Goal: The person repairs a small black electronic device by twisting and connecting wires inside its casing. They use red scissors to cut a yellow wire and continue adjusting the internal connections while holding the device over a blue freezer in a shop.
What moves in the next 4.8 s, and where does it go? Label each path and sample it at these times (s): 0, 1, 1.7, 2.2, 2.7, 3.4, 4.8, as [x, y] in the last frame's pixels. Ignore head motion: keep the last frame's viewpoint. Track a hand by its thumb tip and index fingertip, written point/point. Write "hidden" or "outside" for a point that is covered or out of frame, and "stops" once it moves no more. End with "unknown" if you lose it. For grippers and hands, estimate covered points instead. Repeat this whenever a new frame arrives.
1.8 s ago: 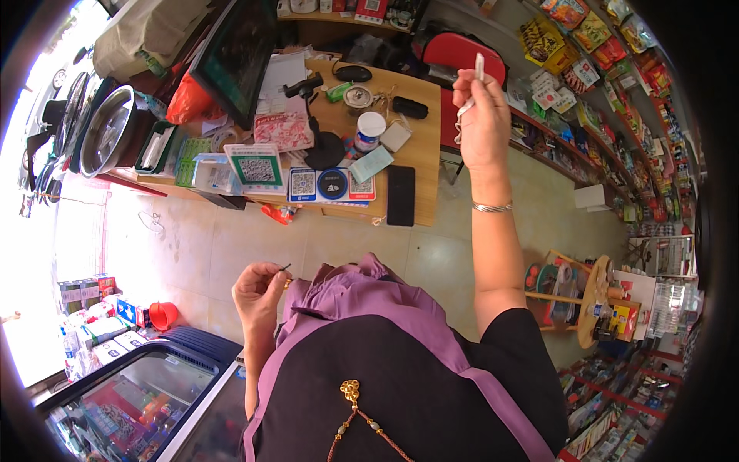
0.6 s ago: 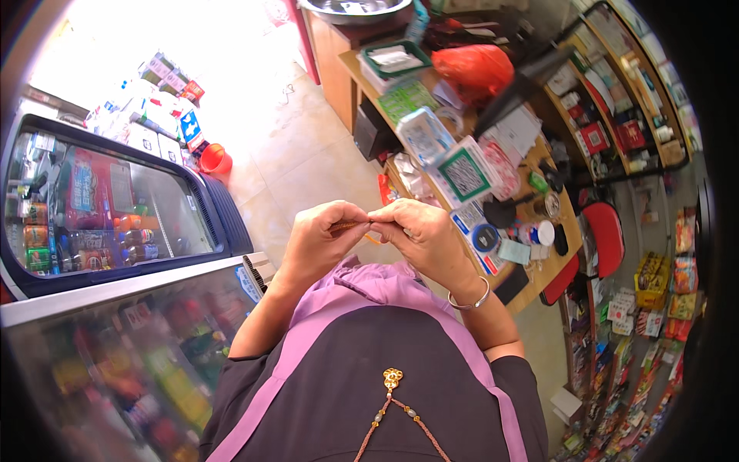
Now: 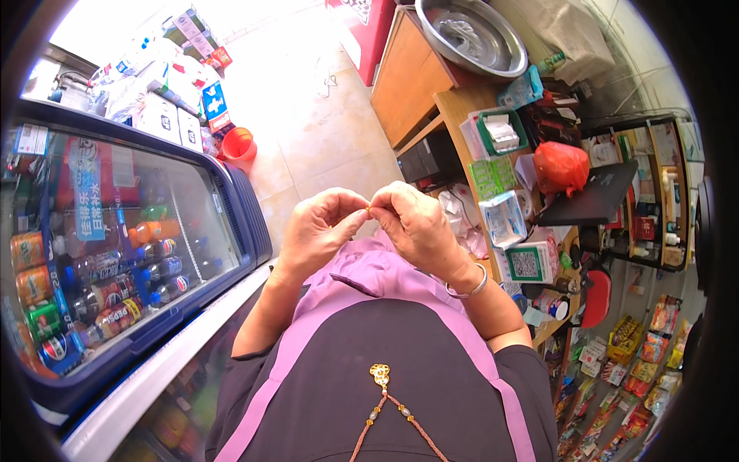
left hand: [364, 215]/[366, 208] [277, 1]/[279, 1] outside outside outside unknown
right hand: [376, 210]/[380, 206] outside outside outside outside unknown

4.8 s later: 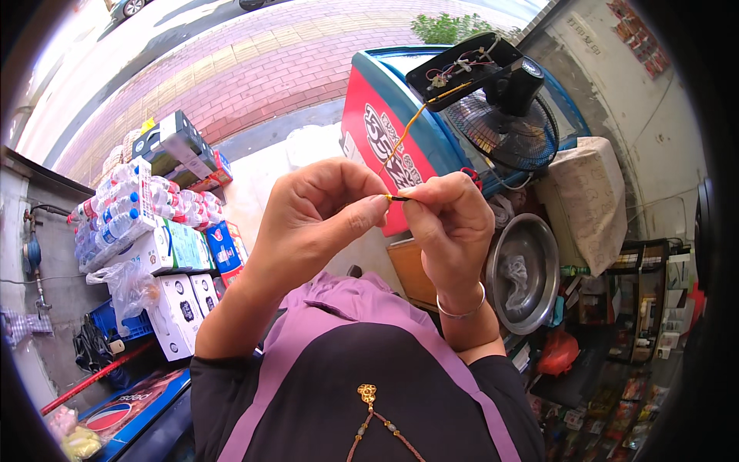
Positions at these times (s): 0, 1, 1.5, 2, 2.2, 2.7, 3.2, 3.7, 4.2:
yellow braided cord with metal tip: [390, 199] [368, 189] [371, 153] [402, 100] [411, 92] [417, 75] [427, 77] [424, 93] [424, 90]
left hand: [380, 206]/[382, 197] [355, 198]/[357, 187] [362, 153]/[366, 153] [396, 97]/[396, 100] [404, 101]/[406, 107] [401, 83]/[411, 86] [418, 93]/[439, 90] [421, 104]/[438, 94] [424, 101]/[439, 93]
right hand: [404, 201]/[412, 196] [386, 196]/[379, 189] [377, 157]/[377, 146] [401, 105]/[406, 94] [409, 101]/[416, 91] [455, 80]/[459, 76] [454, 69]/[455, 56] [450, 80]/[445, 67] [447, 81]/[442, 66]

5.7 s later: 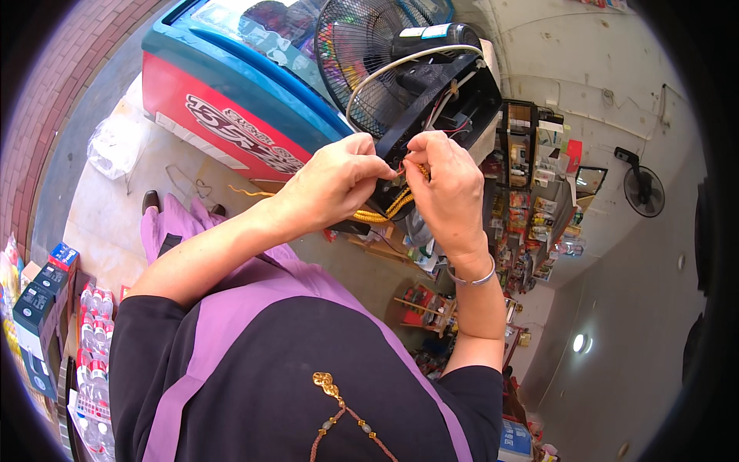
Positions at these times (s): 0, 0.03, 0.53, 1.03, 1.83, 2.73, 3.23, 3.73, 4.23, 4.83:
yellow braided cord with metal tip: [395, 209] [395, 209] [395, 209] [398, 206] [395, 210] [383, 217] [383, 218] [384, 224] [404, 197] [403, 187]
left hand: [369, 179]/[393, 174] [369, 179]/[393, 174] [371, 182]/[394, 176] [373, 184]/[393, 178] [372, 189]/[392, 183] [358, 193]/[377, 180] [361, 194]/[378, 186] [357, 208]/[374, 192] [368, 208]/[379, 199] [369, 205]/[372, 204]
right hand: [412, 162]/[416, 149] [413, 162]/[416, 149] [412, 159]/[412, 152] [404, 165]/[411, 162] [408, 169]/[413, 170] [395, 174]/[404, 177] [394, 179]/[404, 182] [397, 190]/[406, 191] [399, 189]/[406, 189] [410, 194]/[415, 182]

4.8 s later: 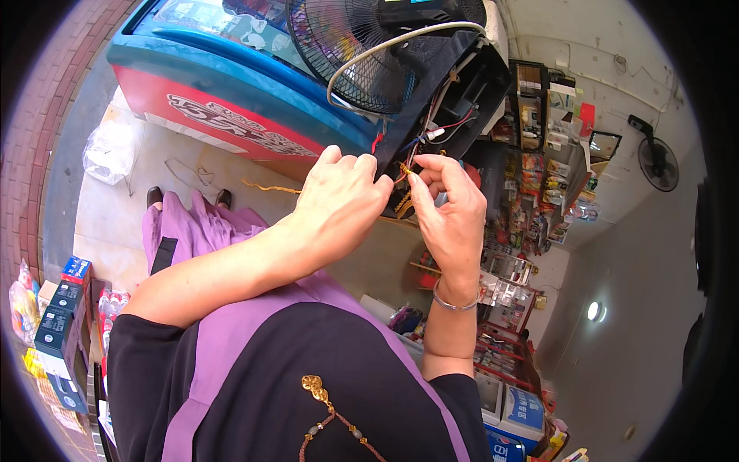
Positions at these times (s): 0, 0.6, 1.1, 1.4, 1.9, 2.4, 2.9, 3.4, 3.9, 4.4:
yellow braided cord with metal tip: [404, 173] [375, 165] [348, 160] [348, 166] [351, 162] [352, 163] [367, 162] [375, 159] [388, 143] [360, 204]
black wall fan with open casing: [439, 79] [448, 91] [440, 88] [434, 86] [444, 87] [441, 83] [448, 90] [450, 89] [456, 76] [448, 78]
left hand: [368, 195]/[371, 194] [350, 136]/[365, 121] [345, 136]/[357, 120] [332, 141]/[347, 126] [341, 130]/[357, 115] [342, 129]/[353, 116] [351, 140]/[363, 122] [358, 138]/[363, 122] [359, 128]/[366, 116] [354, 127]/[352, 119]
right hand: [412, 181]/[417, 168] [417, 166]/[422, 138] [399, 168]/[403, 134] [395, 167]/[395, 137] [408, 167]/[408, 136] [402, 165]/[404, 135] [410, 163]/[413, 135] [423, 159]/[422, 132] [390, 144]/[410, 124] [400, 124]/[405, 118]

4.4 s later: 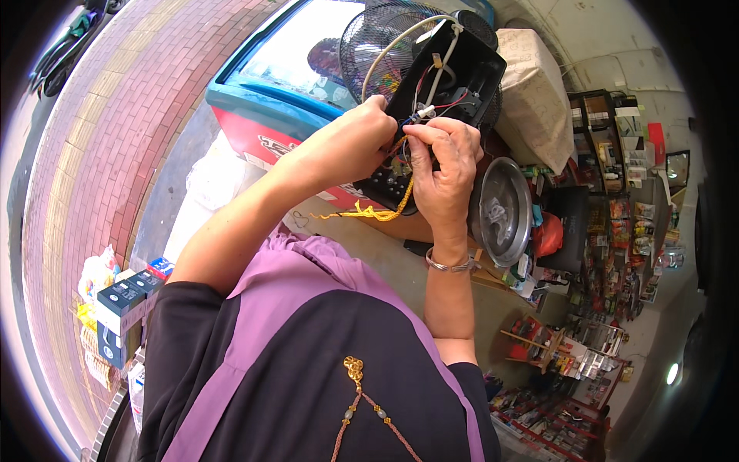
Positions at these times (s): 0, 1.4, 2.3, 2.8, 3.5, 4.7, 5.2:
yellow braided cord with metal tip: [387, 215] [390, 199] [385, 202] [383, 206] [355, 214] [363, 218] [364, 216]
black wall fan with open casing: [439, 90] [438, 79] [437, 72] [438, 74] [442, 91] stops
right hand: [410, 139]/[411, 132] [398, 143]/[399, 133] [404, 144]/[400, 134] [397, 143]/[401, 137] [392, 146]/[396, 154] [399, 138]/[405, 150] [402, 141]/[408, 154]

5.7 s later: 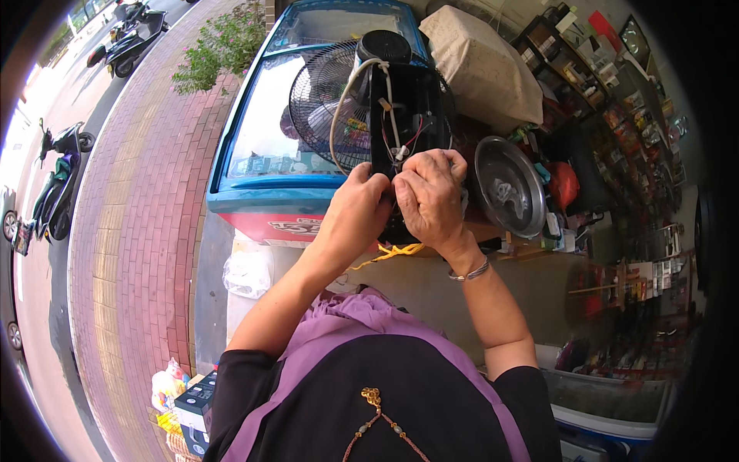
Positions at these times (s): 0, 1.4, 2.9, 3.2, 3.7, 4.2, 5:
yellow braided cord with metal tip: [396, 249] [433, 192] [401, 232] [419, 188] [393, 229] [396, 221] hidden
black wall fan with open casing: [398, 115] [406, 125] [406, 125] [406, 125] [418, 128] [428, 141] [425, 145]
left hand: [385, 199]/[384, 188] [396, 189]/[406, 174] [391, 196]/[393, 192] [398, 189]/[406, 181] [414, 184]/[417, 175] [414, 190]/[421, 183] [420, 208]/[428, 203]
right hand: [397, 182]/[403, 184] [420, 231]/[425, 222] [403, 269]/[408, 261] [424, 235]/[439, 223] [427, 209]/[428, 200] [417, 214]/[416, 198] [433, 209]/[434, 203]

